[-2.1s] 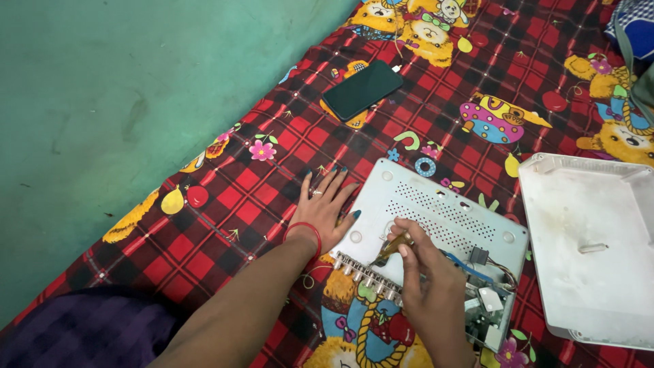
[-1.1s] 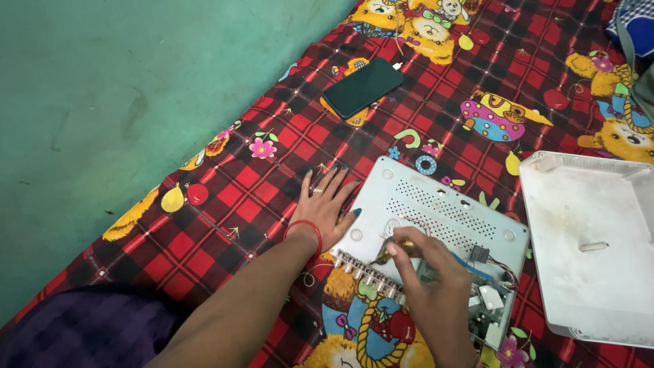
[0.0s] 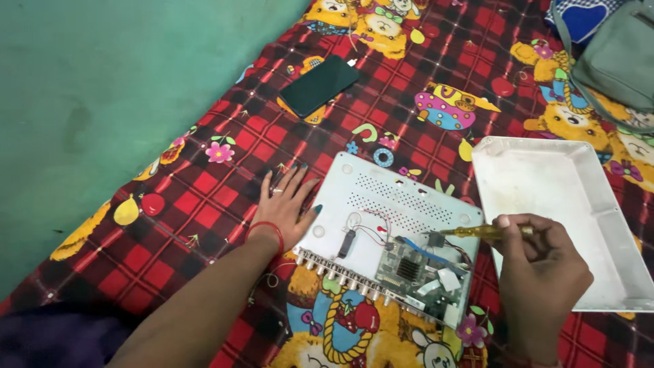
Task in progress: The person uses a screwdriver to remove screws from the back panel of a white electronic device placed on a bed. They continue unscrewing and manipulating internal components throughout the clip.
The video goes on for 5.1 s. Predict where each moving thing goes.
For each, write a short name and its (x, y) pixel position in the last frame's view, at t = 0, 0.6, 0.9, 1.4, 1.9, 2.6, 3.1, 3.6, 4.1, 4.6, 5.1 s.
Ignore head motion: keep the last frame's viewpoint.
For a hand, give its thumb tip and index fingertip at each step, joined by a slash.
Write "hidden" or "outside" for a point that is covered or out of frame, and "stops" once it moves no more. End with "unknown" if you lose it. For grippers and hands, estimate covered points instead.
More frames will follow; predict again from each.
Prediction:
yellow-handled screwdriver: (478, 232) (469, 241) (499, 228) (501, 257) (426, 270) (427, 245) (445, 250) (405, 255) (424, 235) (449, 242) (438, 243)
white electronic device with exposed circuit board: (391, 235) (391, 235) (391, 235) (391, 235) (401, 236) (399, 238) stops
left hand: (315, 212)/(314, 179) (315, 211)/(314, 178) (313, 211)/(313, 178) (324, 216)/(316, 194) (361, 244)/(349, 208) (363, 247)/(360, 218) (361, 238)/(358, 226) (361, 237)/(359, 221) (360, 237)/(360, 219) (359, 238)/(358, 223) (360, 240)/(362, 220)
right hand: (503, 219)/(507, 218) (506, 225)/(501, 228) (544, 220)/(536, 222) (546, 265)/(537, 264) (420, 275)/(425, 260) (440, 263)/(445, 247) (454, 258)/(459, 243) (418, 266)/(418, 252) (439, 254)/(444, 241) (461, 255)/(462, 243) (449, 256)/(454, 242)

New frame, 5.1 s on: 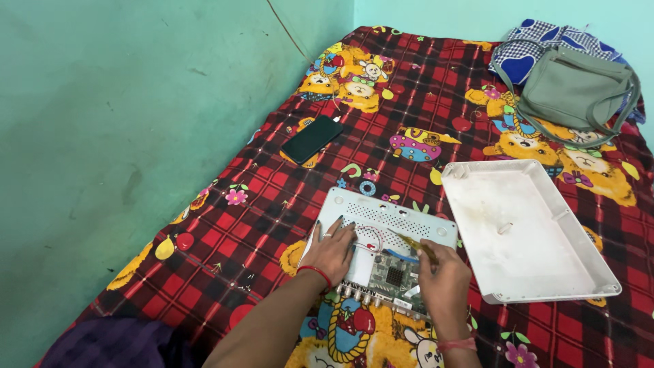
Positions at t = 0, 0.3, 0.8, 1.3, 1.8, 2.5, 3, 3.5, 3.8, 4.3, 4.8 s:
yellow-handled screwdriver: (411, 243) (406, 245) (406, 249) (397, 249) (382, 252) (411, 239) (405, 246) (393, 247) (393, 246) (425, 243) (440, 251)
right hand: (420, 252)/(424, 241) (419, 253)/(421, 243) (416, 249)/(415, 244) (407, 252)/(408, 241) (393, 260)/(391, 248) (416, 248)/(420, 238) (417, 252)/(417, 240) (413, 252)/(405, 245) (414, 252)/(407, 244) (443, 246)/(443, 239) (455, 250)/(461, 244)

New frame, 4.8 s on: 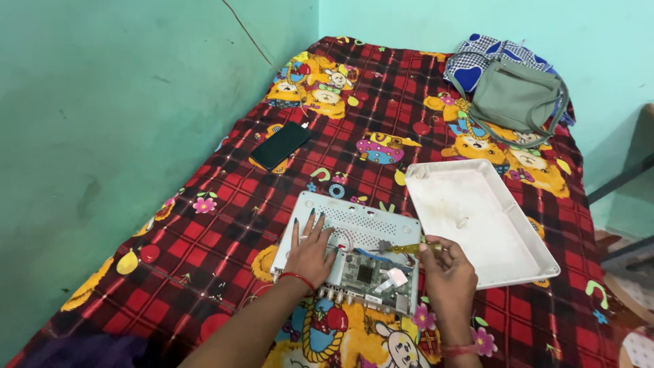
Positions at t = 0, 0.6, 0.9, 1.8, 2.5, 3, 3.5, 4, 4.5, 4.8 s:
yellow-handled screwdriver: (409, 248) (397, 256) (405, 257) (460, 247) (493, 272) (490, 271) (488, 270) (436, 262) stops
right hand: (422, 247)/(427, 241) (407, 258)/(414, 248) (417, 254)/(424, 245) (481, 250)/(485, 241) (510, 266)/(520, 258) (501, 263)/(512, 258) (498, 260)/(514, 261) (443, 254)/(450, 248) stops

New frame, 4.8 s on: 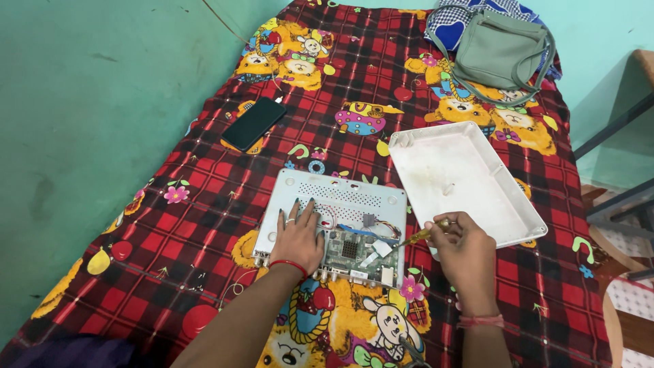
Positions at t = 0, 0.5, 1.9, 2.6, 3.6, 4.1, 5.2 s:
yellow-handled screwdriver: (419, 235) (422, 234) (427, 234) (422, 237) (416, 235) (404, 238) (412, 245)
right hand: (429, 224)/(436, 223) (434, 223)/(440, 220) (440, 223)/(449, 225) (435, 226)/(439, 227) (431, 227)/(433, 225) (416, 230)/(417, 229) (433, 234)/(433, 237)

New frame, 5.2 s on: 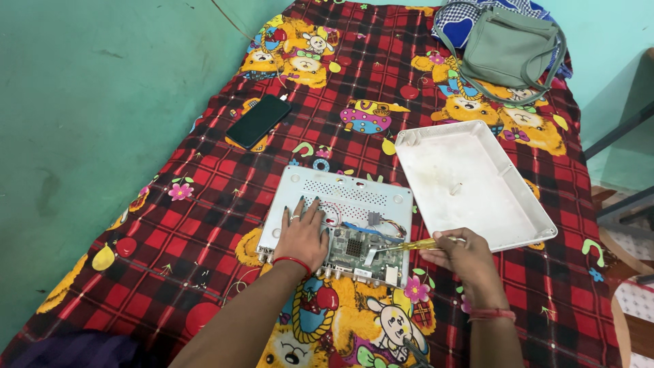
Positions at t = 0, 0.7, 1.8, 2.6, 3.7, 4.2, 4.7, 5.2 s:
yellow-handled screwdriver: (417, 244) (412, 254) (426, 239) (411, 225) (413, 256) (408, 264) (393, 260) (395, 263)
white electronic device with exposed circuit board: (338, 224) (339, 224) (339, 222) (339, 224) (338, 223) (339, 225) (334, 232) (338, 237)
left hand: (324, 233)/(320, 213) (324, 233)/(321, 213) (324, 232)/(321, 212) (323, 231)/(319, 210) (345, 251)/(348, 215) (345, 256)/(344, 212) (344, 265)/(343, 217) (333, 248)/(324, 217)
right hand: (439, 234)/(439, 236) (431, 238)/(429, 243) (445, 233)/(441, 228) (428, 223)/(429, 219) (426, 263)/(422, 264) (424, 268)/(415, 281) (408, 267)/(400, 278) (410, 273)/(403, 283)

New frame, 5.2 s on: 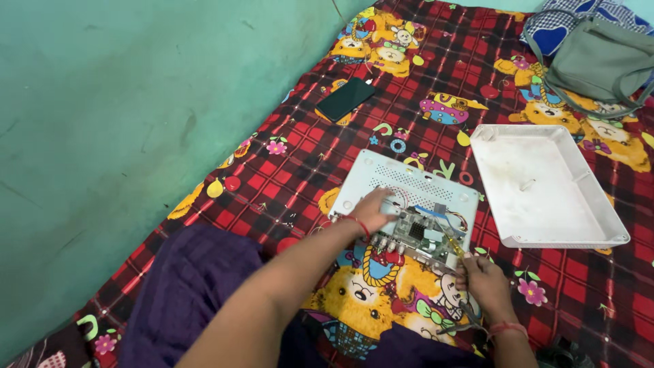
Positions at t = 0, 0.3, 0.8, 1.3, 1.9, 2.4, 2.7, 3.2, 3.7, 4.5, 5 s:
yellow-handled screwdriver: (453, 243) (455, 247) (467, 253) (460, 238) (457, 251) (460, 236) (455, 231) (458, 246) (458, 235) (498, 225) (510, 234)
left hand: (401, 215)/(396, 189) (399, 232)/(392, 199) (395, 237)/(389, 202) (399, 234)/(391, 198) (396, 233)/(390, 201) stops
right hand: (466, 253)/(457, 263) (465, 255)/(455, 264) (478, 261)/(468, 270) (475, 246)/(468, 259) (471, 265)/(468, 265) (471, 240)/(458, 247) (458, 235)/(453, 243) (463, 252)/(461, 262) (467, 243)/(463, 256) (509, 237)/(510, 232) (518, 228)/(518, 230)

